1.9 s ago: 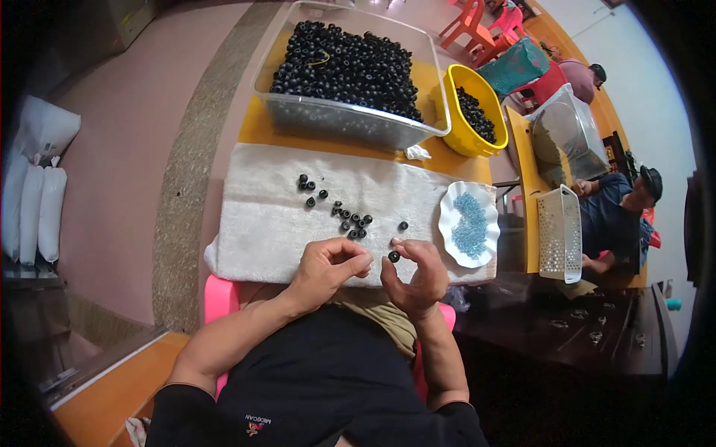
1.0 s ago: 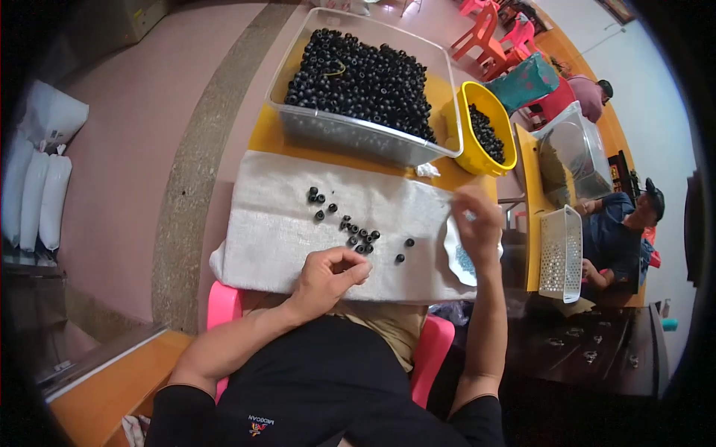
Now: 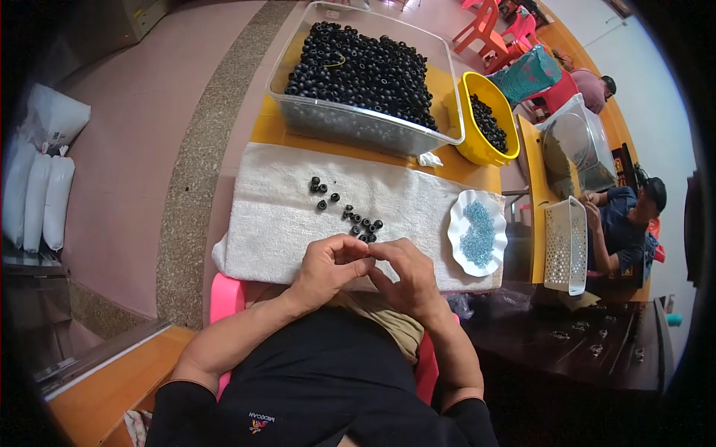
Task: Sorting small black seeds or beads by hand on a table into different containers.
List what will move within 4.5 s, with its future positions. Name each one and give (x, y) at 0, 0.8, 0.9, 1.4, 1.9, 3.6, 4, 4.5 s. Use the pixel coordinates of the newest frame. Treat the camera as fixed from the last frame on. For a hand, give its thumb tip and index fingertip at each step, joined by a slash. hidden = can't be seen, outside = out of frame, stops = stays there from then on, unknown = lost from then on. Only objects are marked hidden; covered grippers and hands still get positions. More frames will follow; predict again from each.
black bead: (401, 241) (376, 263) (377, 263) (376, 265) (377, 264) hidden (380, 266) (378, 265)
right hand: (371, 270)/(372, 248) (461, 242)/(464, 233) (466, 243)/(467, 233) (464, 237)/(463, 232) (480, 229)/(481, 224) (382, 271)/(378, 266) (392, 256)/(389, 245) (363, 208)/(350, 203)

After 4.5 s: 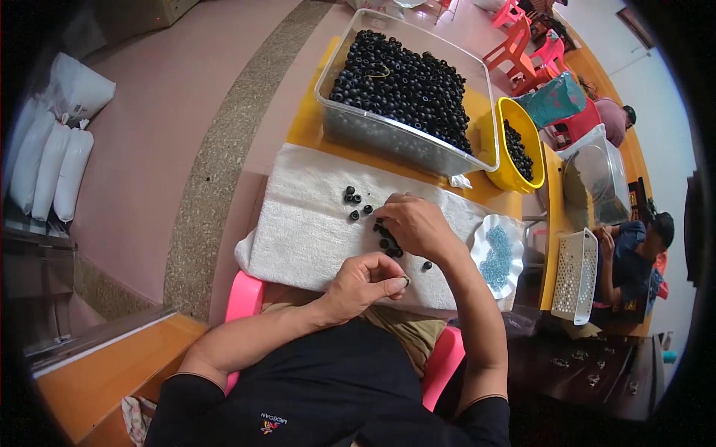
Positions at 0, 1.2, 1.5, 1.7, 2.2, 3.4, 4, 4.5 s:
right hand: (392, 222)/(379, 216) (392, 224)/(388, 215) (396, 224)/(391, 215) (397, 225)/(392, 219) (405, 227)/(395, 222) (403, 226)/(400, 225) (409, 251)/(409, 245) (407, 273)/(407, 268)

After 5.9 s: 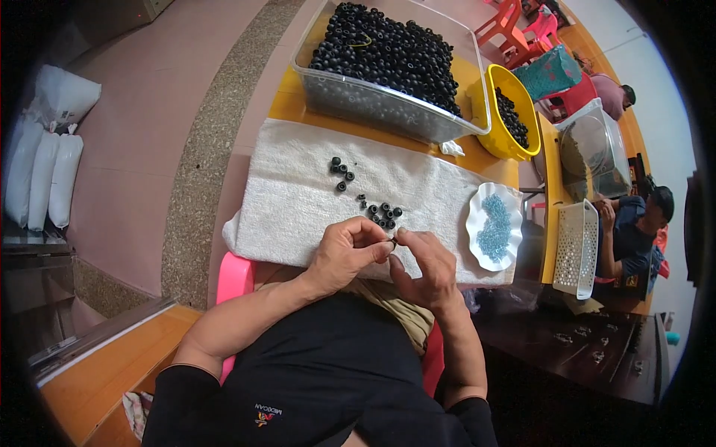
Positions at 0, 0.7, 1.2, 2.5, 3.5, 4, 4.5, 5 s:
black bead: hidden hidden hidden hidden hidden (396, 211) (392, 225) (387, 241)
left hand: (388, 248)/(385, 241) (387, 243)/(394, 248) (386, 244)/(393, 255) (386, 250)/(391, 248) (400, 276)/(399, 274) (391, 254)/(388, 247) (385, 243)/(386, 234) (382, 238)/(385, 237)
right hand: (395, 255)/(401, 231) (395, 249)/(416, 230) (389, 256)/(399, 239) (523, 167)/(529, 157) (376, 219)/(379, 204) (398, 220)/(402, 206) (388, 252)/(389, 233) (386, 251)/(394, 236)

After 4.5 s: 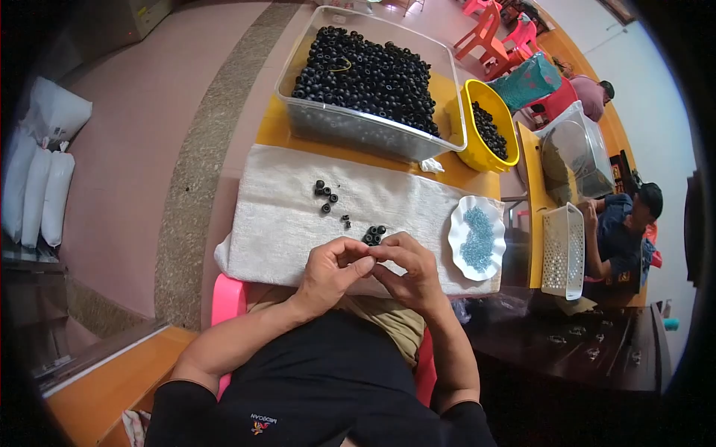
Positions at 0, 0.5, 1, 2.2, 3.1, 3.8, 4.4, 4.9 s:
black bead: (376, 243) (372, 258) hidden (376, 267) stops
left hand: (370, 260)/(371, 252) (367, 256)/(369, 254) (374, 273)/(374, 266) stops
right hand: (373, 269)/(374, 251) (371, 268)/(378, 254) (381, 283)/(382, 271) (407, 268)/(416, 257) (466, 236)/(468, 228) (467, 231)/(468, 221) (466, 234)/(465, 227) (468, 223)/(468, 218)

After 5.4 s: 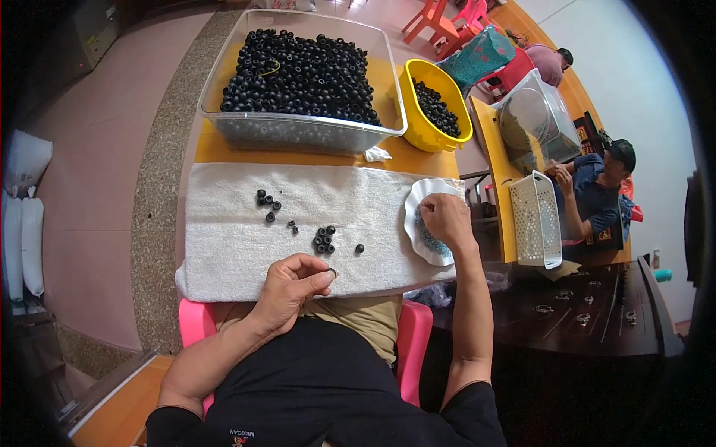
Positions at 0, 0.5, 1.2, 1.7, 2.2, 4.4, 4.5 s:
black bead: (332, 273) (333, 273) (337, 274) (344, 284) (341, 278) (330, 263) (331, 264)
tiny blue bead: hidden hidden (387, 250) (345, 278) hidden hidden hidden
left hand: (327, 275)/(324, 269) (327, 276)/(325, 269) (330, 278)/(330, 272) (336, 288)/(337, 280) (334, 282)/(335, 275) (325, 273)/(324, 264) (324, 273)/(324, 264)
right hand: (427, 207)/(426, 207) (427, 209)/(425, 204) (391, 254)/(392, 250) (348, 287)/(349, 280) (341, 286)/(344, 279) (335, 267)/(335, 259) (335, 269)/(334, 260)

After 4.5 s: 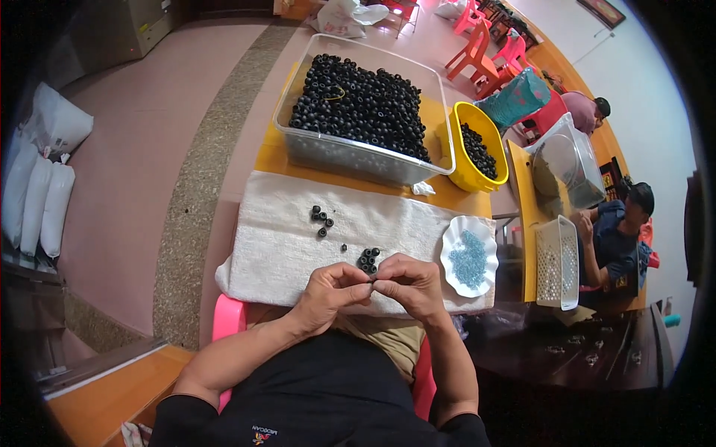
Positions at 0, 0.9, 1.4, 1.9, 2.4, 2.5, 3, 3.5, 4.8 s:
black bead: (373, 282) (377, 289) (377, 289) (378, 293) (378, 294) (379, 294) (376, 289) (377, 282) (390, 283)
right hand: (376, 287)/(376, 279) (382, 294)/(378, 287) (384, 289)/(380, 287) (385, 294)/(380, 289) (385, 298)/(382, 292) (385, 298)/(382, 292) (381, 292)/(381, 287) (379, 294)/(389, 277) (383, 288)/(405, 271)

